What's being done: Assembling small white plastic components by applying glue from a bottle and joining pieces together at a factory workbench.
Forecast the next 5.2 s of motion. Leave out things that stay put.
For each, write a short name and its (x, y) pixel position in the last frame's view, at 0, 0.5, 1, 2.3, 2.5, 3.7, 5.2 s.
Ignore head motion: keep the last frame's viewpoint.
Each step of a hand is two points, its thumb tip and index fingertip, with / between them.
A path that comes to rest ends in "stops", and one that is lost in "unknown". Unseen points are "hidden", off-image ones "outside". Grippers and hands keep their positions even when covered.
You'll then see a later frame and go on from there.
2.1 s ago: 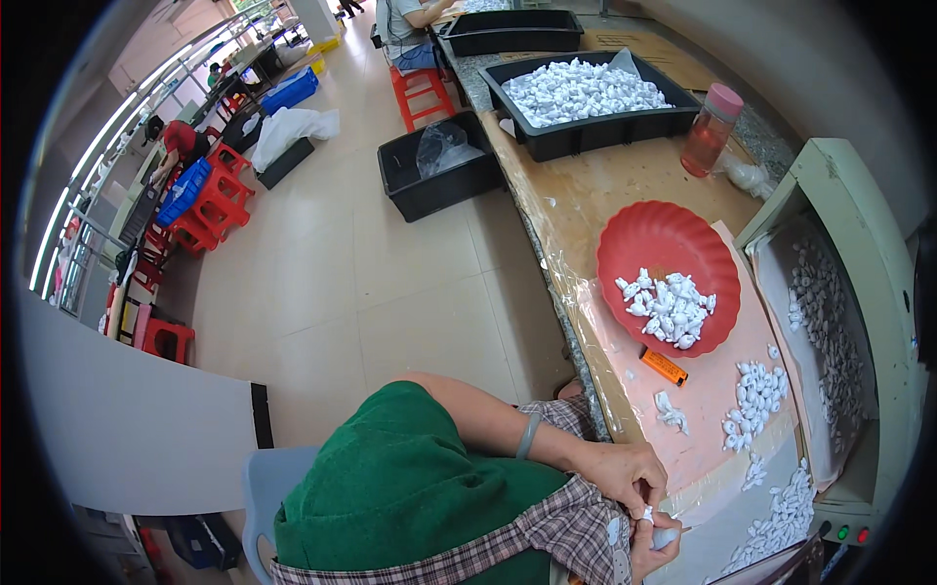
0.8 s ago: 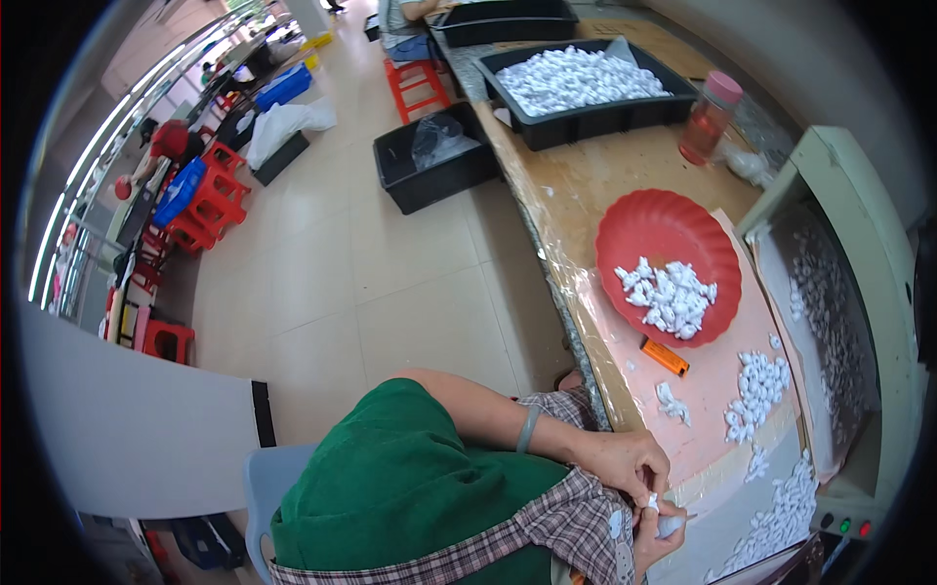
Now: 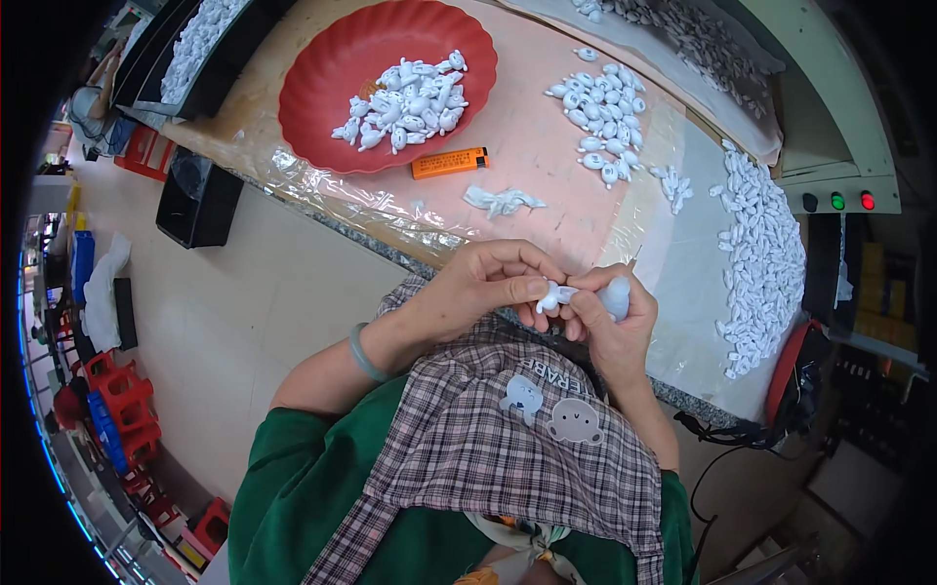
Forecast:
small translucent glue bottle: (616, 295) (609, 298) (612, 285) (648, 263) (657, 268) (645, 261) hidden
rounded white plastic part: hidden hidden hidden hidden hidden (611, 253) (491, 270)
left hand: (542, 284)/(558, 280) (538, 278)/(559, 289) (529, 266)/(552, 277) (585, 173)/(589, 162) (602, 177)/(598, 167) (592, 263)/(587, 252) (489, 290)/(505, 256)
right hand: (576, 289)/(576, 284) (563, 286)/(570, 287) (571, 278)/(574, 273) (618, 252)/(621, 249) (630, 253)/(631, 251) (607, 257)/(622, 234) (573, 192)/(558, 174)

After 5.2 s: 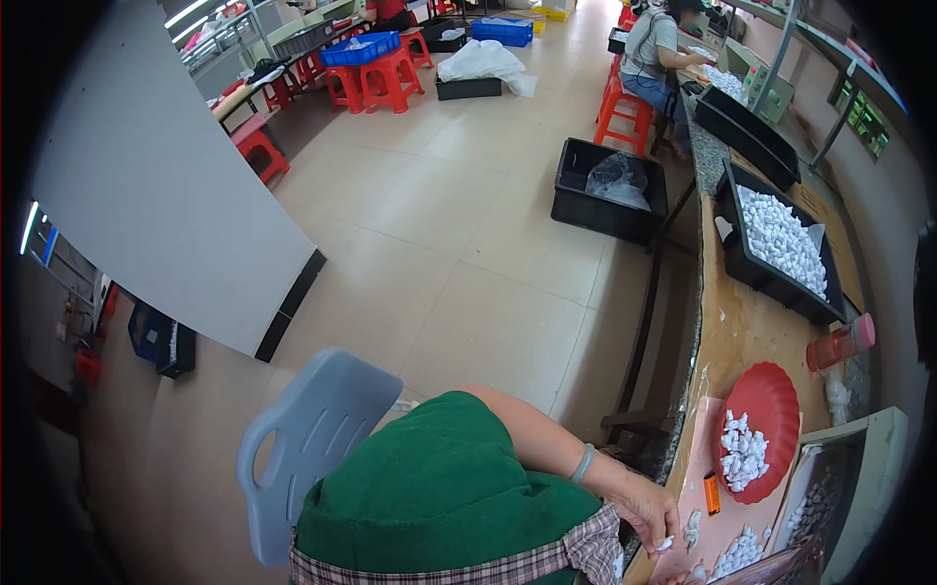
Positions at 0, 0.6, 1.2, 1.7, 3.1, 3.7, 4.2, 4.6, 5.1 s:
rounded white plastic part: (666, 544) (656, 550) (636, 567) (630, 570) (645, 569) (659, 551) (655, 556) stops
left hand: (657, 548)/(672, 547) (649, 553)/(662, 554) (630, 568)/(640, 573) (625, 570)/(633, 576) (643, 568)/(648, 572) (658, 549)/(662, 556) stops
right hand: (697, 564)/(701, 550) (689, 578)/(694, 565) outside outside outside outside outside outside outside

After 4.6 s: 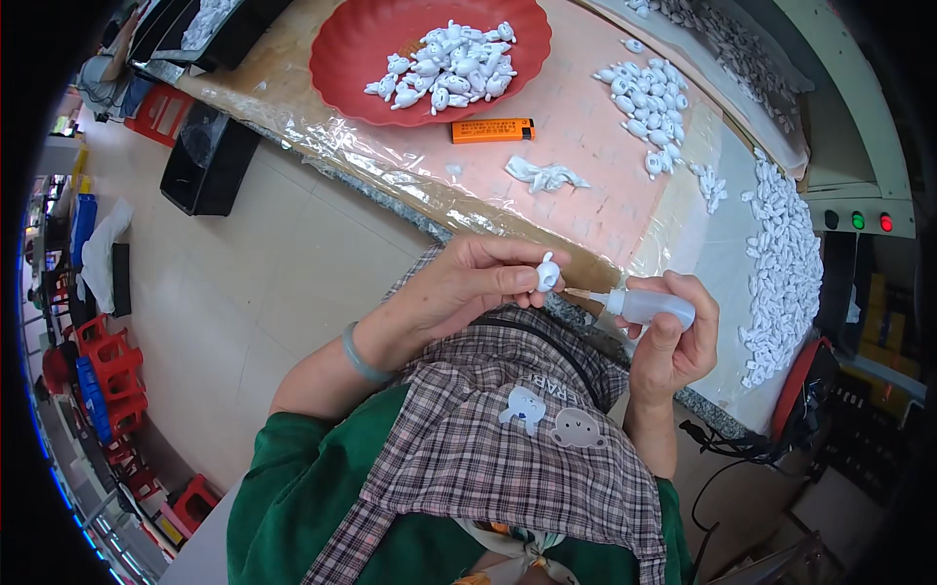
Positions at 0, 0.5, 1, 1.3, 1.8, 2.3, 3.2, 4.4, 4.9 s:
small translucent glue bottle: (649, 307) (646, 310) (648, 316) (645, 324) (647, 333) (641, 327) (649, 286) (594, 261) (682, 195)
rounded white plastic part: (548, 273) (549, 278) (552, 293) (548, 286) (547, 275) (547, 278) (538, 279) (528, 269) (513, 268)
rounded white plastic part: hidden hidden hidden hidden hidden hidden hidden (531, 231) (654, 161)
left hand: (533, 273)/(563, 257) (536, 278)/(564, 263) (537, 284)/(567, 276) (538, 282)/(558, 272) (538, 274)/(555, 261) (537, 278)/(553, 264) (520, 273)/(551, 266) (508, 257)/(532, 247) (500, 259)/(526, 254)
right hand: (671, 319)/(673, 271) (663, 322)/(668, 275) (665, 332)/(673, 284) (652, 345)/(670, 300) (648, 356)/(672, 308) (642, 346)/(665, 301) (616, 277)/(639, 259) (543, 251)/(556, 243) (651, 183)/(656, 170)

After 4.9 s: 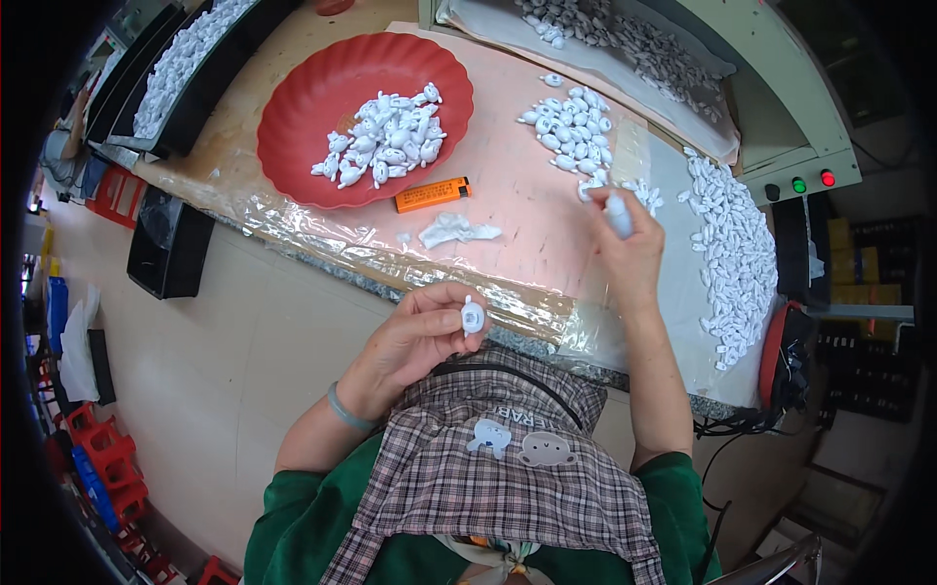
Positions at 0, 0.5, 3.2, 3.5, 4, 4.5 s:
small translucent glue bottle: (618, 215) (695, 210) (563, 384) (563, 386) (562, 381) (571, 358)
rounded white plastic part: (471, 317) (473, 316) (506, 369) (506, 371) (507, 366) (511, 339)
slim white plastic piece: hidden hidden (517, 373) (517, 375) (517, 369) (527, 348)
left hand: (458, 312)/(481, 303) (462, 311)/(480, 304) (504, 382)/(509, 359) (505, 386)/(509, 362) (506, 385)/(508, 362) (506, 343)/(513, 319)
right hand: (587, 211)/(589, 198) (674, 203)/(678, 203) (518, 378)/(529, 368) (519, 380)/(530, 369) (518, 376)/(529, 365) (525, 359)/(530, 334)

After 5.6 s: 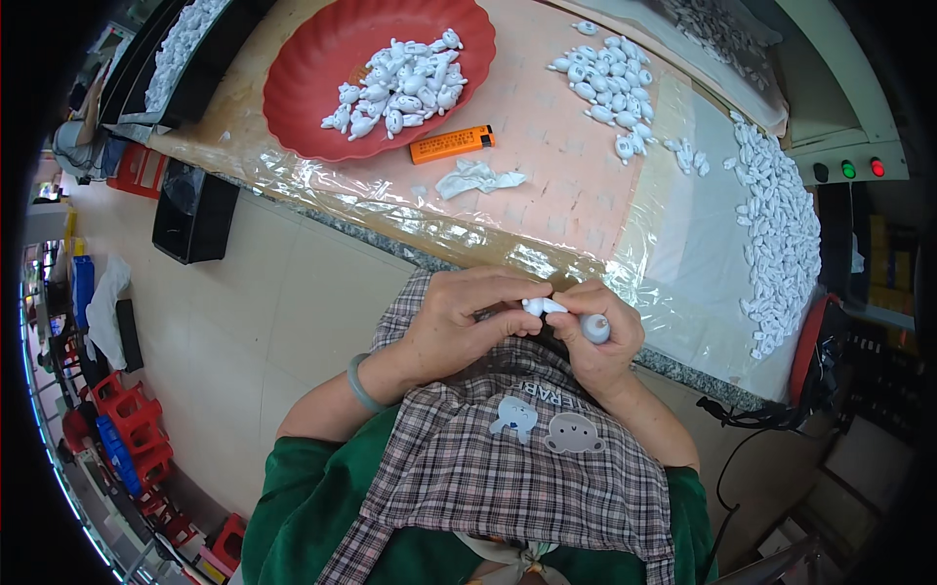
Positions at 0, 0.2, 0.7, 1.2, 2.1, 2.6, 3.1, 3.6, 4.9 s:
small translucent glue bottle: (594, 328) (589, 316) (505, 190) (522, 251) (570, 211) (602, 278) (634, 296) (662, 292) (689, 304)
rounded white plastic part: (534, 306) (527, 294) (452, 245) (478, 248) (467, 228) hidden hidden hidden hidden
rounded white plastic part: (624, 148) (624, 148) (624, 148) (624, 148) (624, 148) (624, 148) (627, 153) (624, 209) (587, 267)
slim white plastic piece: (555, 307) (549, 294) (474, 241) (481, 236) (492, 226) hidden hidden hidden hidden
crumpled white tissue: (477, 178) (477, 178) (461, 178) (465, 222) (490, 191) stops
left hand: (531, 320)/(545, 285) (522, 308)/(537, 276) (454, 259)/(459, 226) (482, 262)/(481, 244) (470, 244)/(478, 203) (410, 112)/(423, 60) (618, 152)/(631, 143) (622, 219)/(635, 201) (578, 269)/(598, 249)
right hand: (545, 315)/(558, 302) (538, 304)/(552, 287) (497, 188)/(490, 167) (497, 243)/(501, 238) (535, 213)/(534, 201) (569, 277)/(573, 264) (603, 288)/(605, 278) (626, 281)/(635, 261) (703, 311)/(710, 261)

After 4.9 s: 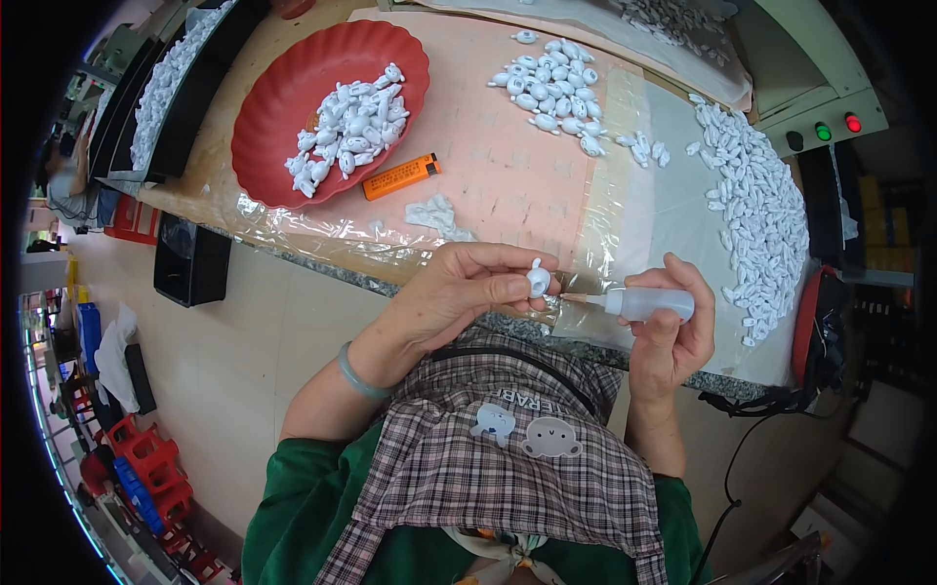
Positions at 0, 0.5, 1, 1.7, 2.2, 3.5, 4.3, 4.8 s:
small translucent glue bottle: (647, 304) (641, 314) (635, 315) (638, 323) (626, 329) (698, 203) (657, 164) (659, 222)
rounded white plastic part: (537, 279) (539, 282) (540, 285) (539, 293) (532, 283) (524, 265) (530, 267) (533, 266)
left hand: (526, 283)/(549, 259) (526, 289)/(547, 265) (528, 288)/(550, 267) (529, 293)/(549, 279) (528, 285)/(536, 271) (513, 266)/(531, 252) (517, 268)/(546, 243) (525, 268)/(546, 248)
right hand: (661, 310)/(668, 255) (649, 331)/(669, 269) (642, 330)/(659, 272) (640, 343)/(664, 287) (610, 351)/(651, 300) (670, 198)/(674, 193) (645, 168)/(651, 151) (623, 220)/(634, 213)

